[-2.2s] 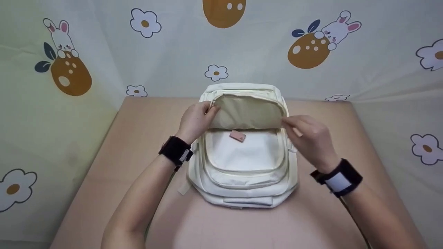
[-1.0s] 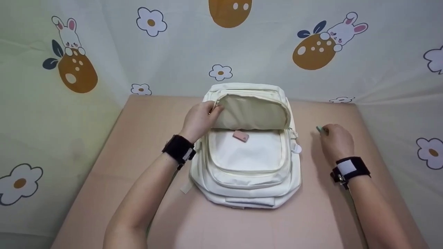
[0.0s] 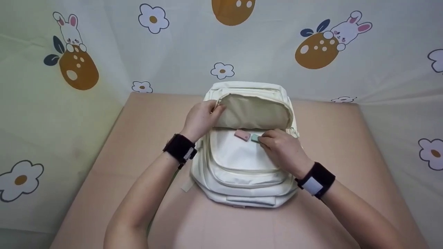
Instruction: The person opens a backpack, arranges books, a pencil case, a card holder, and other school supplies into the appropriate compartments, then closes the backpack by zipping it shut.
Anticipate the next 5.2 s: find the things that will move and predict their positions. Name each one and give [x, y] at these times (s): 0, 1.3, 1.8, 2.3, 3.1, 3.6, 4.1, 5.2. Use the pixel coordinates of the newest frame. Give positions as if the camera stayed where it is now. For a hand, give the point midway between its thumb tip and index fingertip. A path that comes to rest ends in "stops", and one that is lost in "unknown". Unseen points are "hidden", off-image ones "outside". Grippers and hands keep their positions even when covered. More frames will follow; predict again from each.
left hand: [217, 113] [219, 155] [219, 167] [218, 169] [205, 128] [205, 129] [203, 137] [203, 146]
right hand: [256, 144] [282, 153] [277, 169] [273, 171] [234, 153] [220, 150] [221, 151] [234, 172]

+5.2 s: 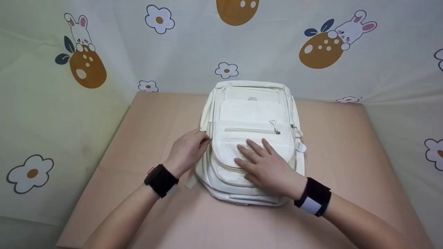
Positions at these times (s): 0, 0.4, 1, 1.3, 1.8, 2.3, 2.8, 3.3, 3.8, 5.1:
left hand: [207, 144] [207, 153] [214, 168] [214, 169] [214, 170] [230, 175] [233, 175] [234, 176] [253, 178] [232, 168]
right hand: [237, 170] [237, 169] [243, 167] [266, 168] [272, 169] [273, 168] [282, 166] [284, 163] [283, 163] [263, 174]

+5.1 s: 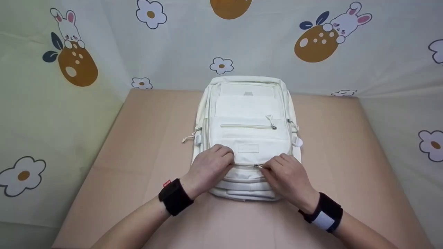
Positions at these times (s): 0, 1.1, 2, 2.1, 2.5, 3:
left hand: [230, 164] [258, 166] [257, 164] [257, 163] [276, 158] unknown
right hand: [261, 170] [283, 166] [293, 149] stops

